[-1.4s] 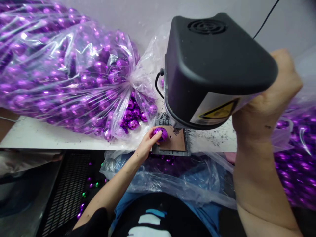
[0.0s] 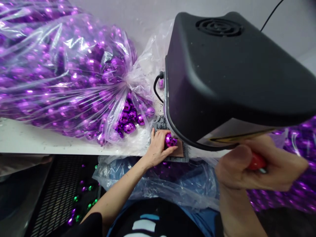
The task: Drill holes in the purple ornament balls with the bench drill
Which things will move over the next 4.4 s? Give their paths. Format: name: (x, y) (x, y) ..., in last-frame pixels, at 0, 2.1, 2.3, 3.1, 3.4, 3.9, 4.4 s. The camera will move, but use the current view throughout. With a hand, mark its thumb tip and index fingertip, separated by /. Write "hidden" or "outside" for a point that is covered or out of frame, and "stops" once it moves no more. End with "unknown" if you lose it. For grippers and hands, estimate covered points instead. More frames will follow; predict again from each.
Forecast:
purple ornament ball: hidden hidden hidden (165, 137) (157, 136) (164, 142) (169, 141)
left hand: (177, 146)/(175, 138) (149, 137)/(154, 132) (142, 124)/(145, 114) (170, 143)/(166, 131) (164, 142)/(159, 130) (169, 147)/(168, 135) (174, 146)/(171, 134)

